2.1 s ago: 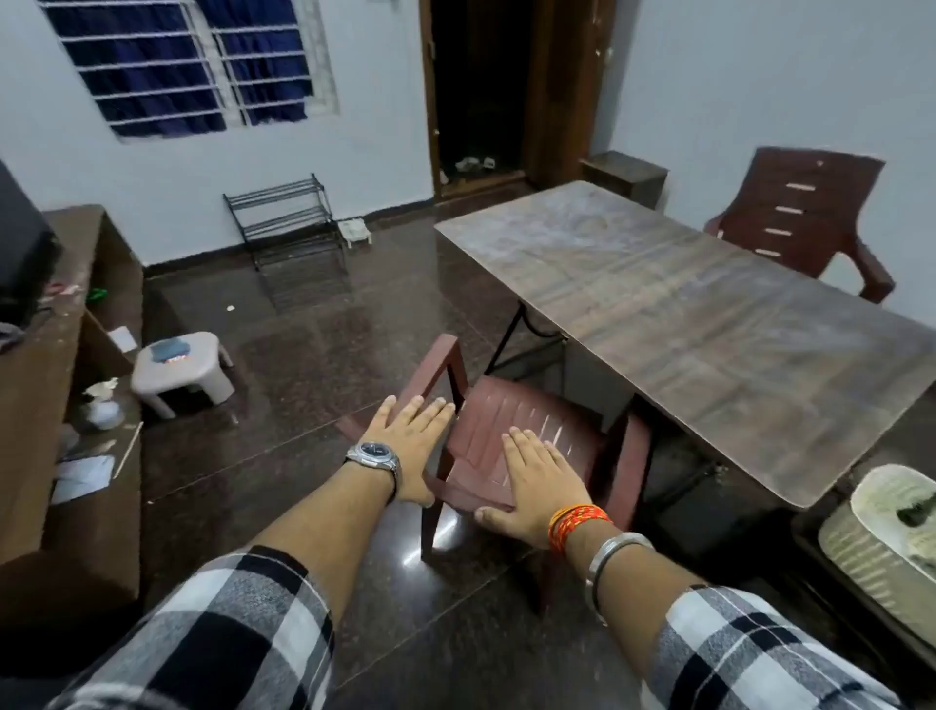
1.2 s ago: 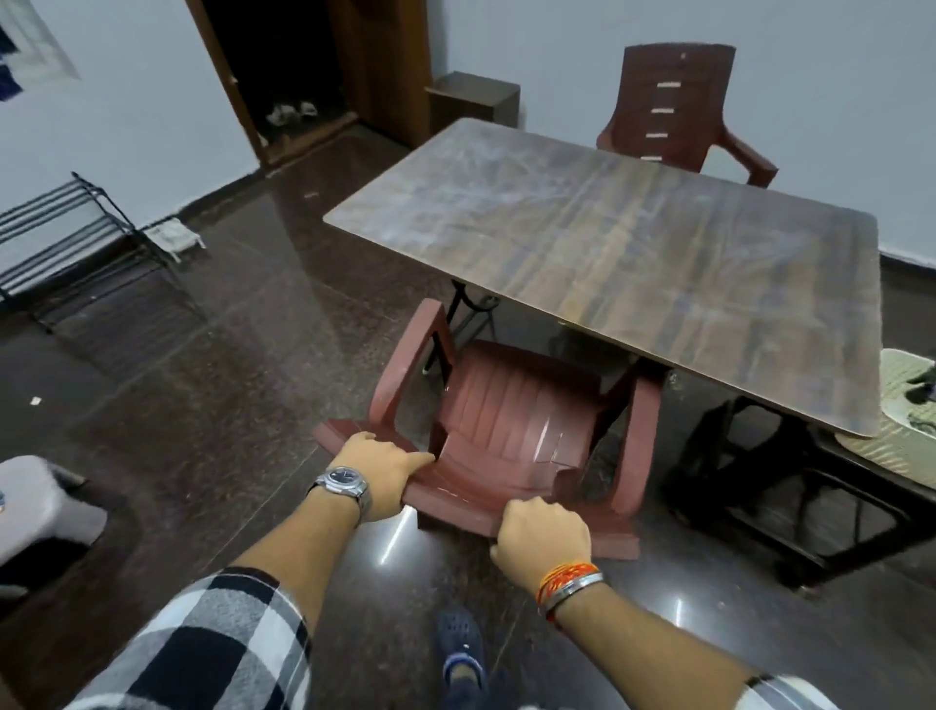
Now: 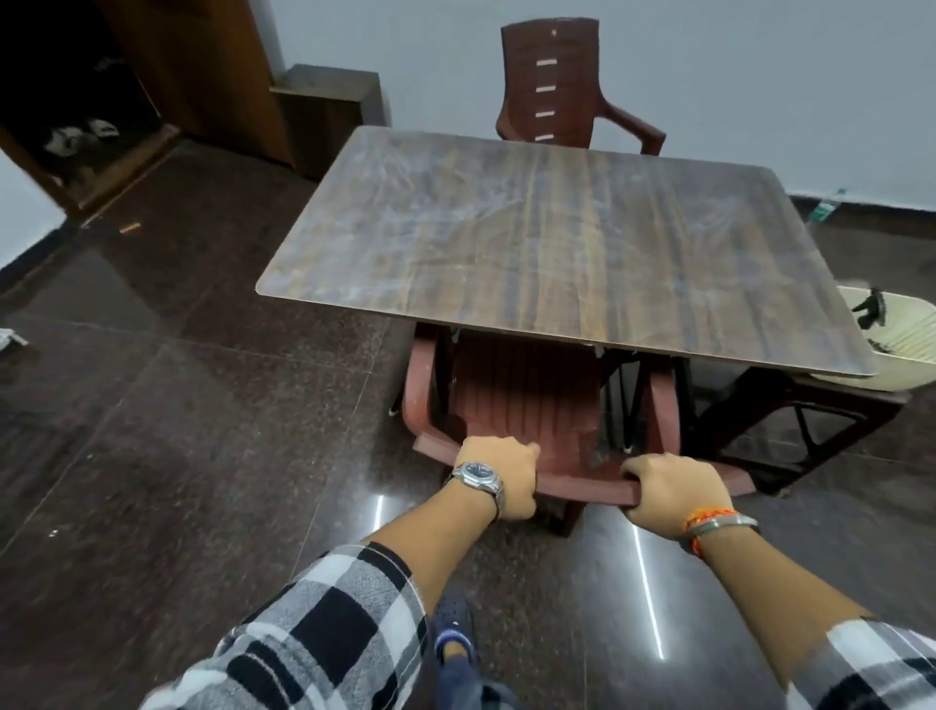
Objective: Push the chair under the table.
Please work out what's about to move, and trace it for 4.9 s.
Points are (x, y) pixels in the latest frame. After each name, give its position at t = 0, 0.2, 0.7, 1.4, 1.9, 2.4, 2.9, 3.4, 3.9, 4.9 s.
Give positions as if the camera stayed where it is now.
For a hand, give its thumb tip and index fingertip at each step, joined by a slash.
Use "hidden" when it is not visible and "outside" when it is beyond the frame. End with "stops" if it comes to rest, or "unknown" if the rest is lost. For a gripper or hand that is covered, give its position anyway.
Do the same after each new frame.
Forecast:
maroon plastic armchair with long curved slots: (538, 432) (559, 413) stops
maroon plastic armchair with short slots: (556, 100) (556, 100) (556, 100) (556, 100) (556, 100) (556, 100) (556, 100) (556, 100) (548, 105) (553, 150)
left hand: (532, 494)/(532, 451) (554, 472)/(538, 411) (374, 227)/(350, 176) (133, 67)/(108, 19) (225, 22)/outside (331, 15)/outside outside (494, 9)/outside (551, 33)/(567, 31) (581, 59)/(580, 68)
right hand: (622, 502)/(619, 480) (599, 535)/(594, 463) (394, 205)/(427, 168) (175, 74)/(220, 53) (253, 36)/(279, 13) (348, 23)/(373, 8) outside outside (533, 24)/(550, 27) (555, 45)/(556, 53)

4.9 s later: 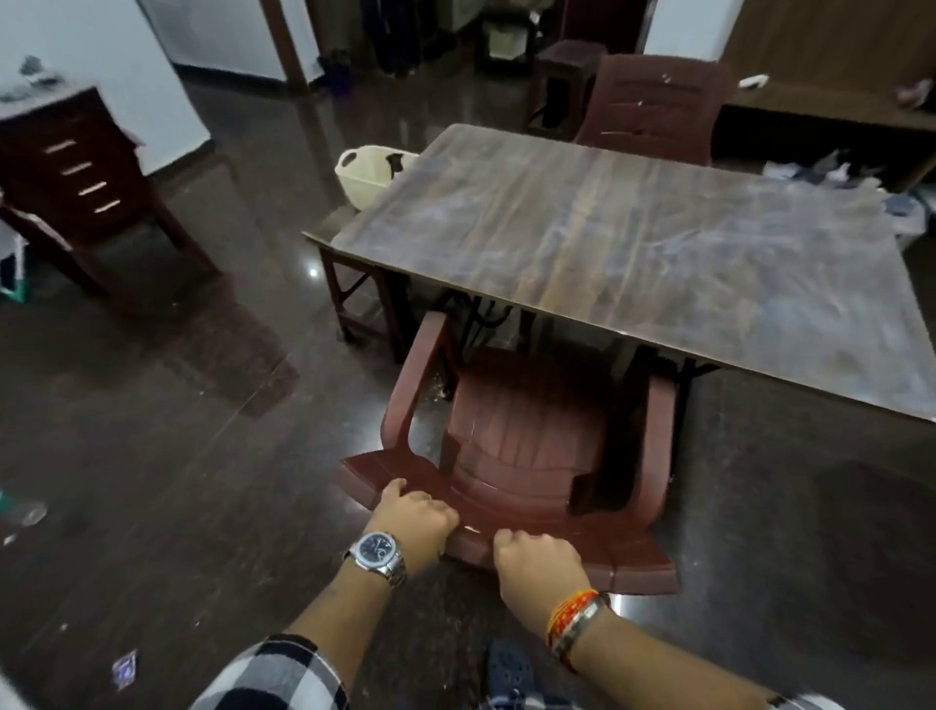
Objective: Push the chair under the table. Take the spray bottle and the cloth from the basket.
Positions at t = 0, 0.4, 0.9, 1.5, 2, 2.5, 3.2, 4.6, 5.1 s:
maroon plastic armchair with short slots: (519, 461) (526, 431) (532, 420) (546, 413) (546, 420) (546, 420) hidden hidden hidden
white spray bottle with black trigger: (395, 168) (395, 168) (395, 168) (395, 168) (395, 168) (395, 168) (395, 168) (379, 159) (347, 137)
left hand: (435, 536)/(444, 523) (440, 464)/(448, 460) (454, 449)/(459, 446) (485, 444)/(491, 441) (484, 402)/(478, 370) (326, 220)/(314, 182) (331, 144)/(319, 113) (369, 150)/(380, 136) (354, 106)/(354, 113)
right hand: (520, 556)/(511, 551) (510, 537)/(513, 518) (515, 468)/(515, 457) (548, 466)/(550, 457) (506, 397)/(514, 371) (357, 248)/(372, 211) (352, 144)/(374, 116) (371, 129)/(367, 130) (378, 140)/(370, 139)

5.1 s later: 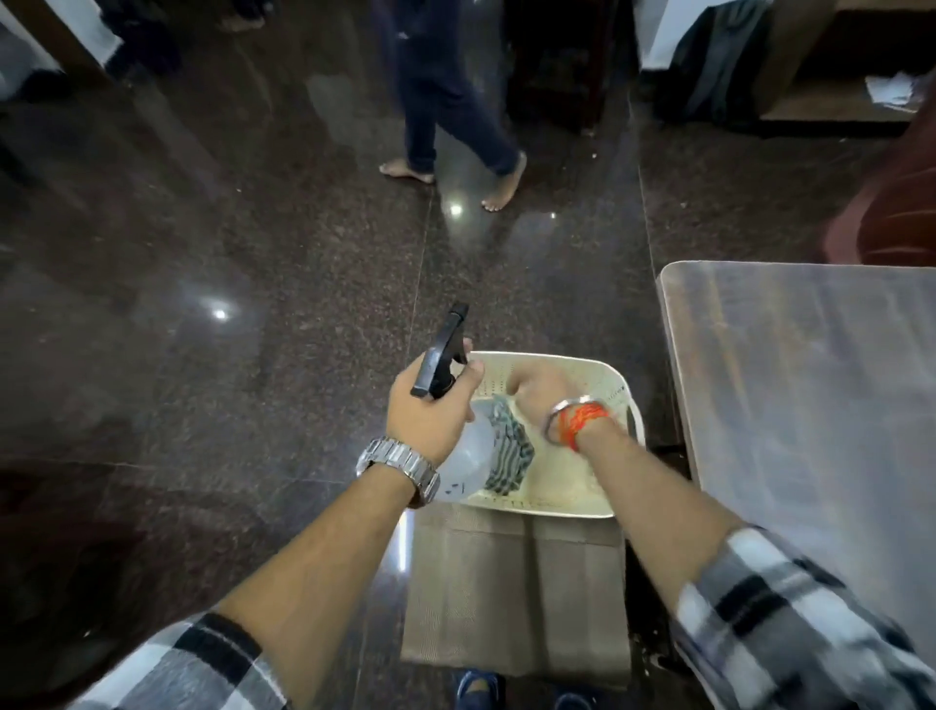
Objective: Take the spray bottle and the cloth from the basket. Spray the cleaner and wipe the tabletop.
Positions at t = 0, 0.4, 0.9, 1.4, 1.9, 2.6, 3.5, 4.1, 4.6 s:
white spray bottle with black trigger: (453, 425) (462, 448) (693, 493) (865, 574) (934, 624) (929, 634) (915, 610) (882, 564) (881, 568)
green and white checked cloth: (506, 448) (497, 425) outside outside outside outside (935, 471) outside (930, 475)
left hand: (475, 362)/(472, 372) (500, 363)/(494, 380) (851, 387)/(798, 433) outside outside outside outside outside outside
right hand: (526, 392)/(499, 390) (506, 434)/(504, 427) outside outside outside outside outside outside outside

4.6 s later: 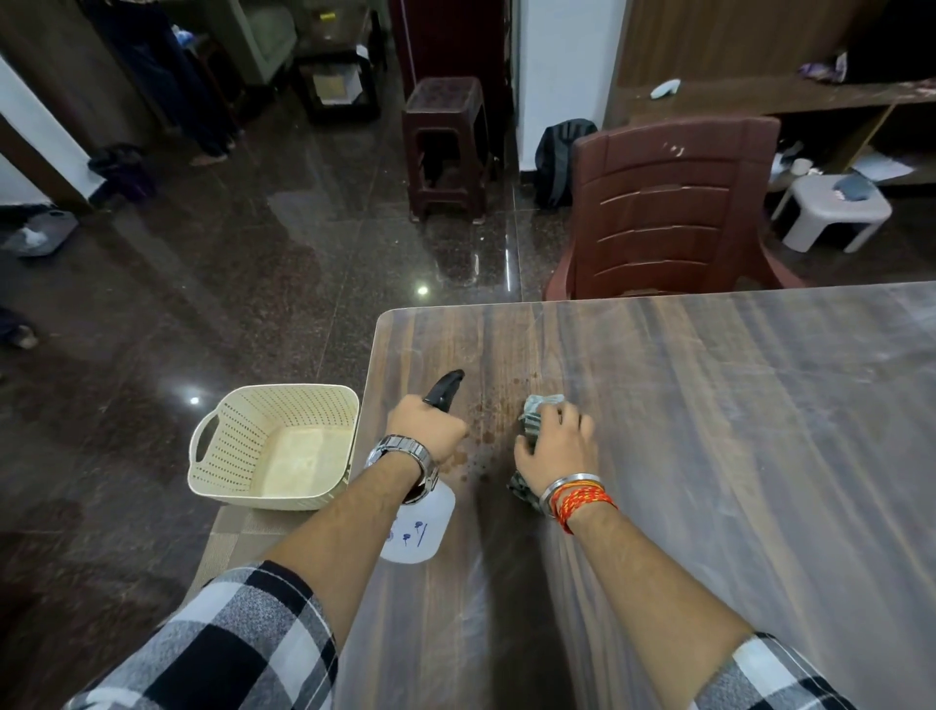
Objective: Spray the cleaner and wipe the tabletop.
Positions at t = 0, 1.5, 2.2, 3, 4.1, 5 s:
white spray bottle with black trigger: (418, 495) (367, 441) (398, 447) (375, 562) outside outside
green and white checked cloth: (537, 444) (402, 332) (516, 348) (430, 491) (516, 621) (521, 661)
left hand: (466, 427)/(452, 424) (403, 377)/(393, 386) (445, 380)/(431, 390) (431, 478)/(414, 487) (404, 614)/(388, 638) outside/(495, 591)
right hand: (521, 440)/(542, 417) (382, 355)/(374, 328) (495, 370)/(502, 344) (395, 500)/(399, 488) (535, 615)/(524, 580) (517, 619)/(514, 630)

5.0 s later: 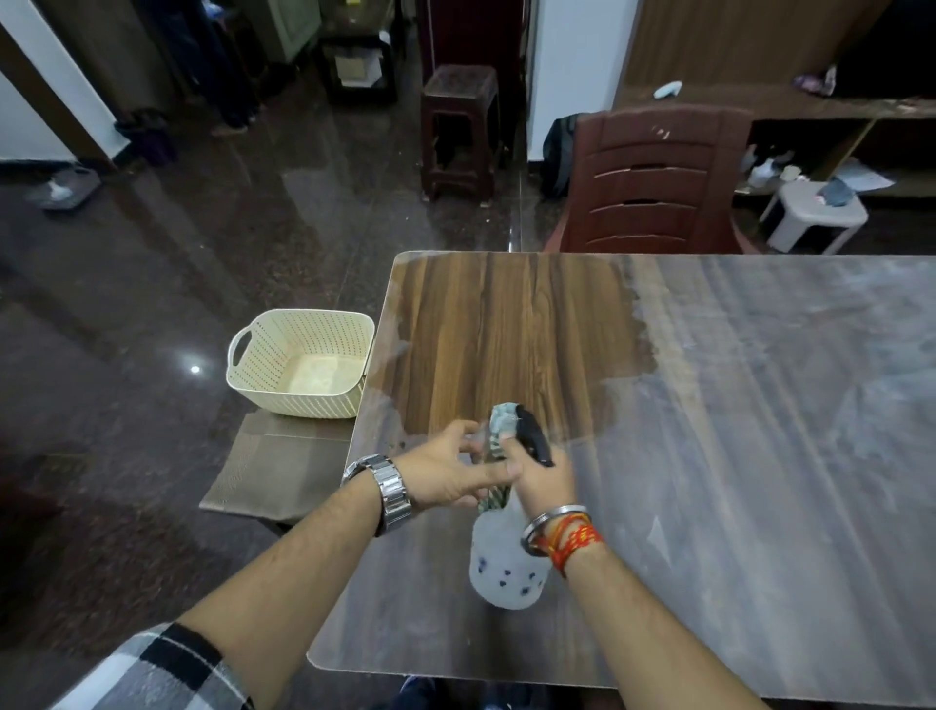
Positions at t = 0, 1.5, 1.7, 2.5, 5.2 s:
white spray bottle with black trigger: (512, 530) (458, 358) (459, 330) (589, 400) (482, 648)
green and white checked cloth: (500, 447) (398, 357) (403, 336) (411, 317) (359, 551)
left hand: (523, 471)/(484, 423) (424, 352)/(395, 324) (428, 329)/(399, 304) (436, 317)/(413, 291) (412, 579)/(361, 537)
right hand: (499, 438)/(496, 448) (434, 300)/(432, 300) (432, 271)/(433, 272) (576, 330)/(573, 323) (454, 592)/(450, 585)

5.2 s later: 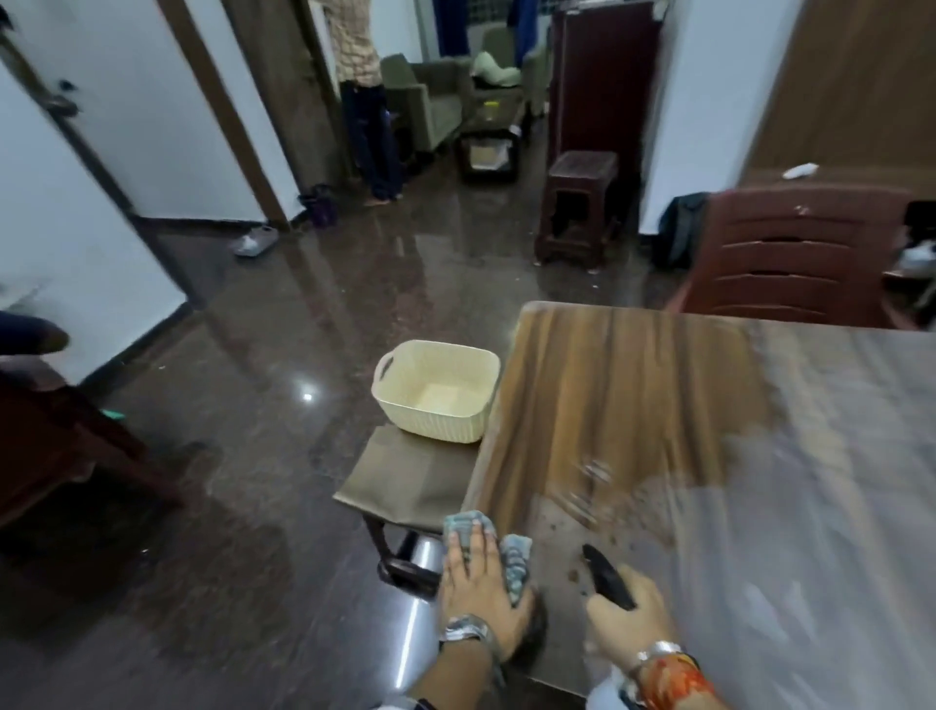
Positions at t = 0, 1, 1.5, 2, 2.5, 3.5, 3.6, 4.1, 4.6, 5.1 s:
white spray bottle with black trigger: (620, 659) (813, 655) (863, 631) (905, 698) outside outside outside outside outside outside
green and white checked cloth: (487, 556) (714, 474) (706, 388) (696, 544) (596, 591) (697, 618) (725, 625) (790, 604) (806, 563) (794, 433)
left hand: (536, 593)/(487, 546) (759, 506)/(730, 463) (732, 393)/(716, 368) (701, 584)/(696, 533) (635, 650)/(615, 584) (773, 701)/(736, 618) outside/(768, 628) (878, 686)/(798, 598) (884, 625)/(811, 548) (844, 449)/(805, 404)
right hand: (594, 598)/(588, 592) (830, 574)/(823, 575) (883, 581)/(880, 577) (862, 593)/(859, 596) (741, 658)/(733, 654) outside outside outside outside outside

